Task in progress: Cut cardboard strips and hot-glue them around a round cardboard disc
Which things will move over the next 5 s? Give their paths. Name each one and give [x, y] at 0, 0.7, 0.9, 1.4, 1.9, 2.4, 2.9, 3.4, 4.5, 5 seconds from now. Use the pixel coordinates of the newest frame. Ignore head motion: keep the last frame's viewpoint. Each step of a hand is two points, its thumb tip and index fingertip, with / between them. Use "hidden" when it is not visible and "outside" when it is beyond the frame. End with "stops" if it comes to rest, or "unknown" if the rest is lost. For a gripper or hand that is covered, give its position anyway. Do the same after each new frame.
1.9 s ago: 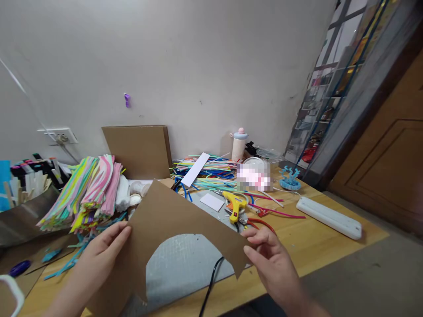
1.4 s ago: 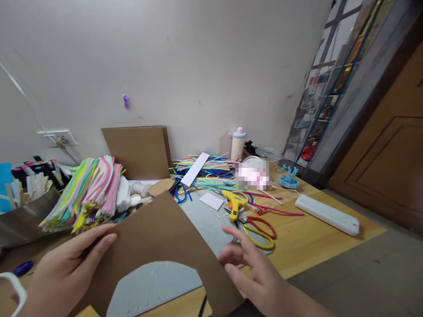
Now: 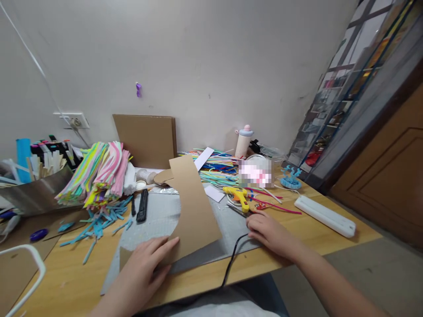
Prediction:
brown cardboard sheet with round cutout: [194, 216] [200, 214] [206, 213] stops
long white strip: [202, 159] [202, 159] [202, 159] [202, 159] [201, 154] [181, 222] [183, 233] [184, 235] [184, 237] [188, 237]
yellow hot glue gun with black cord: [239, 196] [251, 198] [249, 197] [251, 198] [254, 199] stops
left hand: [163, 261]/[178, 240] [174, 257]/[186, 233] [174, 262]/[183, 233] [174, 253]/[180, 239] [171, 250]/[179, 242] [173, 260]/[180, 247] [171, 275]/[178, 254] [155, 268]/[158, 247] [156, 263]/[166, 252] [153, 252]/[159, 243]
right hand: [248, 233]/[251, 236] [261, 205]/[261, 202] [253, 202]/[254, 197] [210, 171]/[209, 166] [197, 155]/[197, 148] [176, 234]/[172, 217] [188, 241]/[178, 232] [188, 245]/[180, 235] [217, 238]/[209, 230] [229, 237]/[220, 229]

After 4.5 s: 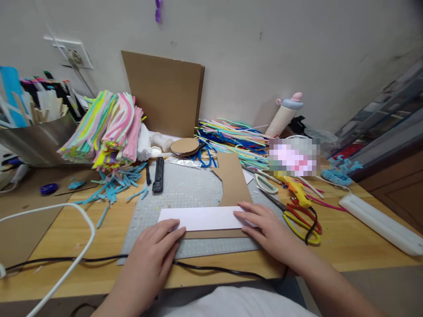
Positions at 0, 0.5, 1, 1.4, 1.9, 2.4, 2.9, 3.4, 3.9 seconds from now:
left hand: [175, 242]/[186, 230] [170, 229]/[176, 219] [162, 225]/[171, 212] [163, 227]/[172, 216] [161, 229]/[170, 220] [168, 227]/[171, 224] [175, 230]/[199, 225] [173, 232]/[199, 222] [163, 225]/[169, 229]
right hand: [244, 225]/[233, 214] [258, 226]/[246, 214] [258, 228]/[248, 218] [258, 227]/[248, 218] [258, 226]/[248, 218] [258, 226]/[248, 218] [261, 223]/[250, 217] [257, 230]/[242, 220] [244, 226]/[241, 229]

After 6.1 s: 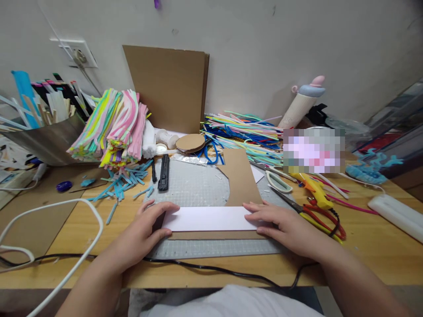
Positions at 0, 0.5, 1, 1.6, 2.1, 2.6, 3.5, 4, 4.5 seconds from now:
brown cardboard sheet with round cutout: [244, 197] [244, 197] [244, 197] [244, 197] [244, 197] [244, 197] [243, 199] [225, 213] [205, 232]
long white strip: [213, 218] [213, 218] [214, 217] [213, 217] [216, 219] [217, 219] [217, 220] [193, 237] [190, 237]
left hand: [168, 227]/[176, 210] [168, 224]/[177, 216] [170, 222]/[182, 224] [185, 221]/[182, 221] [183, 226]/[182, 223] [180, 230]/[182, 225] [185, 239]/[182, 227] [155, 258]/[156, 237] [171, 291]/[170, 260]
right hand: [257, 228]/[243, 219] [257, 228]/[244, 219] [265, 228]/[245, 216] [267, 224]/[248, 212] [261, 229]/[248, 214] [252, 228]/[249, 218] [253, 238]/[249, 217] [234, 256]/[226, 228] [205, 259]/[196, 237]

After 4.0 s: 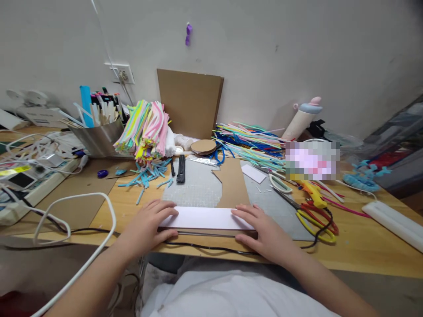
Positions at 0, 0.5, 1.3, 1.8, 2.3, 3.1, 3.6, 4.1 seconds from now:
long white strip: [206, 218] [204, 218] [202, 220] [240, 200] [245, 204] [255, 212] [222, 196] [194, 215]
left hand: [176, 231]/[177, 215] [188, 258]/[189, 232] [182, 261]/[186, 238] [195, 257]/[195, 228] [193, 255]/[190, 228] stops
right hand: [240, 236]/[233, 215] [215, 236]/[209, 218] [209, 231]/[199, 219] [233, 201]/[233, 187] unknown

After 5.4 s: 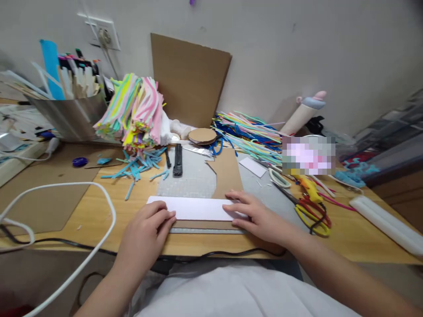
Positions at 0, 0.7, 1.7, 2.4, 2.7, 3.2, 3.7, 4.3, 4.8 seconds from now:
long white strip: [200, 209] [202, 206] [209, 211] [205, 212] [205, 213] [205, 214] [206, 215] [206, 214] [206, 211]
left hand: [174, 217]/[174, 219] [185, 222]/[174, 214] [176, 220]/[167, 202] [171, 230]/[170, 218] [170, 243]/[178, 228] [169, 247]/[177, 230] [168, 248]/[177, 230] [168, 247]/[178, 230] [171, 231]/[184, 219]
right hand: [233, 221]/[222, 210] [247, 220]/[241, 210] [253, 219]/[245, 213] [194, 220]/[181, 218] stops

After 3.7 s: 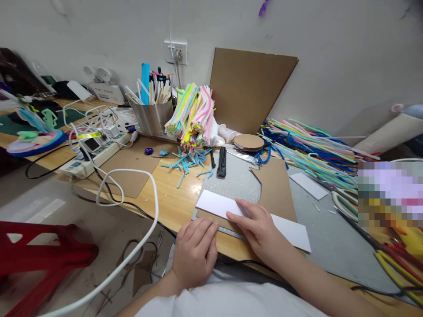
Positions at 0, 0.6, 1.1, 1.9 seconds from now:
long white strip: [249, 219] [248, 218] [250, 215] [250, 211]
left hand: [211, 237]/[220, 224] [211, 237]/[221, 224] [215, 222]/[227, 216] [225, 218]/[227, 213]
right hand: [241, 221]/[227, 215] [241, 221]/[226, 217] [239, 220]/[225, 216] [316, 238]/[292, 222]

